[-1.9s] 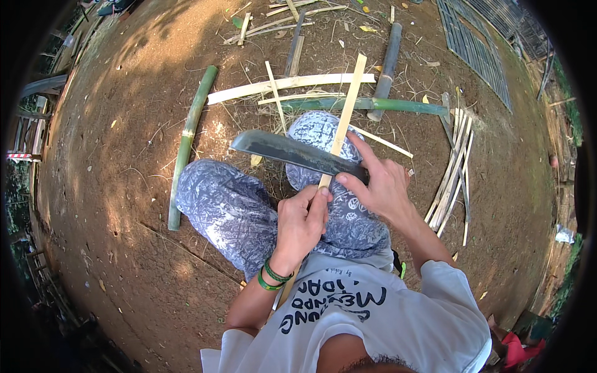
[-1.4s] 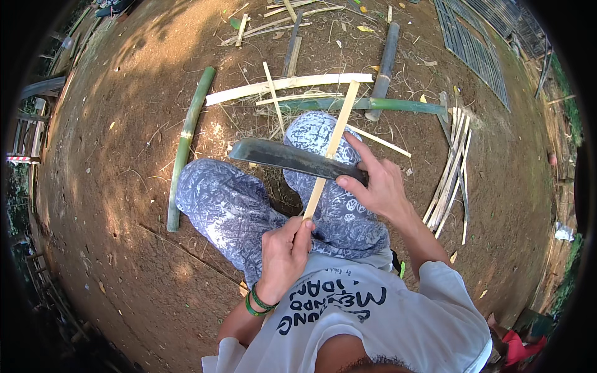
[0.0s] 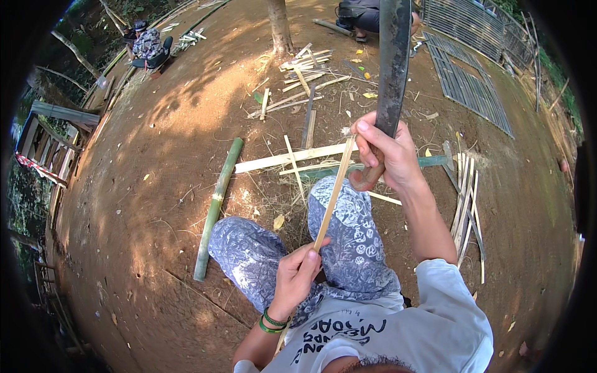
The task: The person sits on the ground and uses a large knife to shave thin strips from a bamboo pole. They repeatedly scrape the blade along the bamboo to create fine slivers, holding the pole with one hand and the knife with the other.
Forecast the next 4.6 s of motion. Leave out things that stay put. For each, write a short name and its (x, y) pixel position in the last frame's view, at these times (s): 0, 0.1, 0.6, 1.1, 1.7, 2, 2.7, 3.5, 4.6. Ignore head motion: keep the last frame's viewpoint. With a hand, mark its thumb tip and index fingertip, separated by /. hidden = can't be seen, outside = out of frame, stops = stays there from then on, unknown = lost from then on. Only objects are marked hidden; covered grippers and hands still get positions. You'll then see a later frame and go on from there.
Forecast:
large machete knife: (392, 79) (384, 67) (249, 79) (273, 77) (285, 107) (287, 110) (327, 81) (311, 91) (292, 115)
long pale bamboo strip: (320, 239) (312, 234) (276, 219) (276, 212) (283, 199) (284, 198) (297, 196) (82, 156) (230, 213)
left hand: (315, 250)/(326, 241) (308, 248)/(317, 238) (285, 228)/(282, 226) (274, 216)/(277, 215) (282, 201)/(293, 200) (288, 196)/(287, 200) (299, 199)/(304, 206) unknown
right hand: (362, 124)/(353, 130) (356, 105)/(349, 113) (270, 136)/(270, 137) (277, 128)/(294, 135) (293, 151)/(298, 154) (294, 153)/(299, 157) (312, 120)/(316, 127) (308, 122)/(299, 129) (286, 149)/(302, 158)

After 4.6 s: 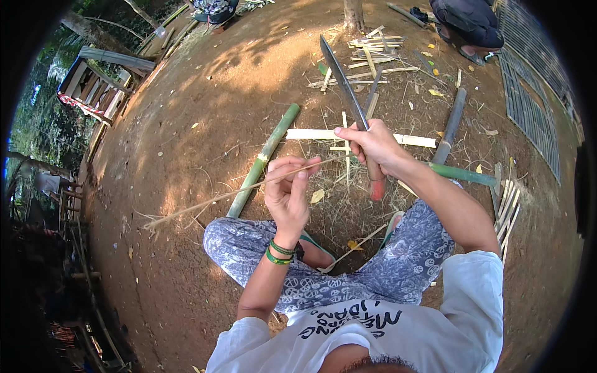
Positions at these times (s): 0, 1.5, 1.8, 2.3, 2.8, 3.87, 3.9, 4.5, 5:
large machete knife: (351, 98) (324, 159) (322, 168) (341, 131) (348, 110) (366, 87) (368, 85) (368, 92) (324, 178)
long pale bamboo strip: (266, 182) (333, 127) (330, 128) (330, 143) (332, 132) (347, 135) (347, 135) (352, 130) (334, 134)
left hand: (305, 172)/(299, 165) (288, 164)/(336, 149) (306, 172)/(338, 157) (322, 190)/(329, 179) (321, 164)/(329, 144) (321, 205)/(329, 178) (321, 203)/(329, 177) (308, 221)/(318, 197) (322, 184)/(328, 160)
right hand: (338, 130)/(351, 143) (340, 172)/(355, 145) (341, 176)/(355, 148) (364, 149)/(374, 130) (371, 139)/(380, 125) (391, 116)/(397, 102) (391, 115)/(396, 102) (395, 121)/(401, 109) (345, 191)/(357, 157)

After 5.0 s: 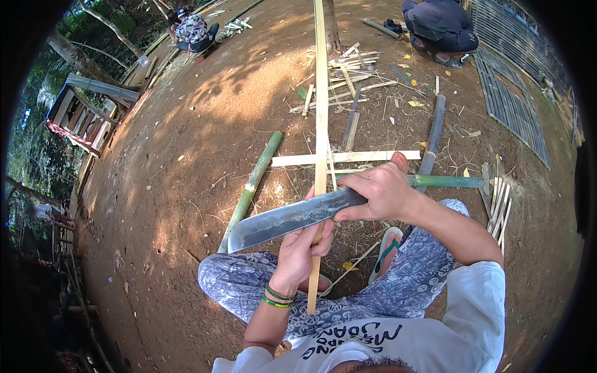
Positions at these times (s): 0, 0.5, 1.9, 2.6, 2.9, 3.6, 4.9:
large machete knife: (315, 210) (341, 121) (366, 92) (511, 135) (495, 158) (335, 167) (318, 190)
long pale bamboo strip: (321, 163) (334, 169) (346, 177) (342, 155) (338, 161) (363, 151) (337, 169)
left hand: (313, 217)/(317, 191) (317, 245)/(320, 212) (325, 216)/(336, 201) (337, 188)/(336, 171) (333, 183)/(342, 167) (345, 191)/(368, 190) (322, 206)/(341, 199)
right hand: (337, 221)/(347, 184) (366, 156)/(378, 141) (351, 163)/(350, 154) (472, 153)/(475, 132) (446, 161)/(438, 159) (362, 193)/(403, 173) (344, 203)/(384, 181)

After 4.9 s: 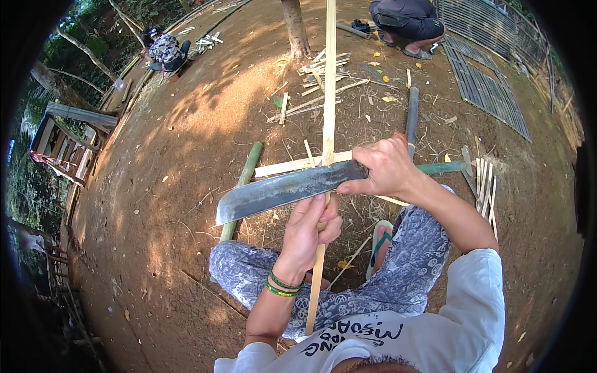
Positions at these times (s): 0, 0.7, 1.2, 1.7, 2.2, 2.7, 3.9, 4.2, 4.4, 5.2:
large machete knife: (312, 182) (414, 49) (312, 174) (306, 200) (346, 91) (308, 195) (314, 189) (322, 122) (313, 173) (351, 82)
long pale bamboo strip: (328, 159) (284, 180) (331, 156) (322, 160) (313, 173) (333, 170) (319, 161) (334, 172) (320, 157) (335, 182)
left hand: (319, 193)/(335, 185) (282, 230)/(284, 203) (324, 199)/(329, 173) (319, 200)/(313, 170) (303, 211)/(310, 183) (284, 197)/(337, 179) (279, 211)/(320, 183) (293, 223)/(332, 196) (283, 215)/(319, 188) (320, 205)/(330, 185)
right hand: (338, 190)/(370, 167) (427, 78)/(432, 107) (343, 192)/(373, 173) (337, 207)/(366, 179) (379, 127)/(397, 136) (339, 207)/(368, 182) (341, 198)/(372, 171) (352, 144)/(382, 140) (343, 185)/(373, 165) (340, 151)/(342, 153)

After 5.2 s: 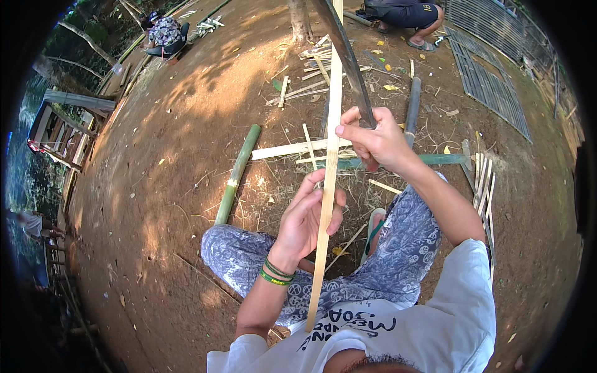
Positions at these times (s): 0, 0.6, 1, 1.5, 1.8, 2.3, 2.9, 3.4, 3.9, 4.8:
large machete knife: (351, 65) (298, 176) (297, 177) (296, 174) (299, 177) (305, 180) (415, 24) (309, 177) (318, 148) (414, 168)
long pale bamboo strip: (332, 160) (324, 150) (320, 149) (333, 146) (331, 143) (331, 146) (338, 151) (335, 147) (337, 133) (387, 187)
left hand: (317, 183)/(327, 164) (313, 169)/(318, 143) (309, 181)/(325, 203) (313, 171)/(323, 144) (324, 171)/(325, 138) (320, 184)/(337, 172) (317, 217)/(323, 186) (322, 172)/(330, 145) (321, 188)/(328, 160) (385, 201)/(386, 193)
right hand: (338, 130)/(341, 133) (328, 190)/(358, 167) (327, 181)/(361, 156) (330, 191)/(361, 167) (332, 191)/(362, 164) (335, 192)/(368, 162) (424, 57)/(428, 87) (342, 190)/(372, 169) (350, 166)/(382, 150) (433, 201)/(439, 205)

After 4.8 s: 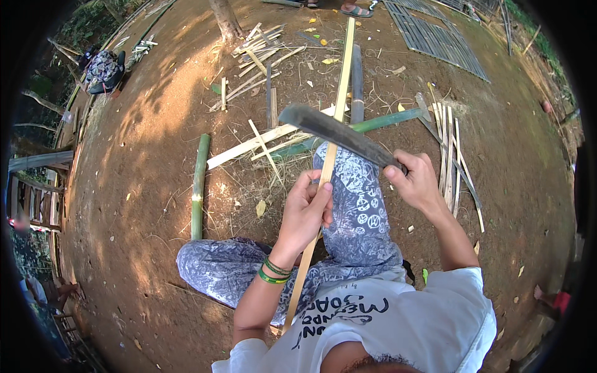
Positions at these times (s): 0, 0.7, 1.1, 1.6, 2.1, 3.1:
large machete knife: (353, 141) (319, 194) (317, 189) (318, 191) (318, 198) (426, 90)
long pale bamboo strip: (328, 168) (338, 174) (332, 173) (337, 175) (338, 179) (318, 203)
left hand: (328, 184)/(329, 174) (333, 198)/(334, 174) (326, 213)/(329, 188) (333, 203)/(338, 182) (330, 212)/(341, 210) (294, 278)/(299, 251)
right hand: (380, 170)/(392, 171) (342, 207)/(366, 197) (339, 205)/(365, 196) (340, 205)/(366, 198) (341, 211)/(369, 201) (427, 109)/(419, 131)

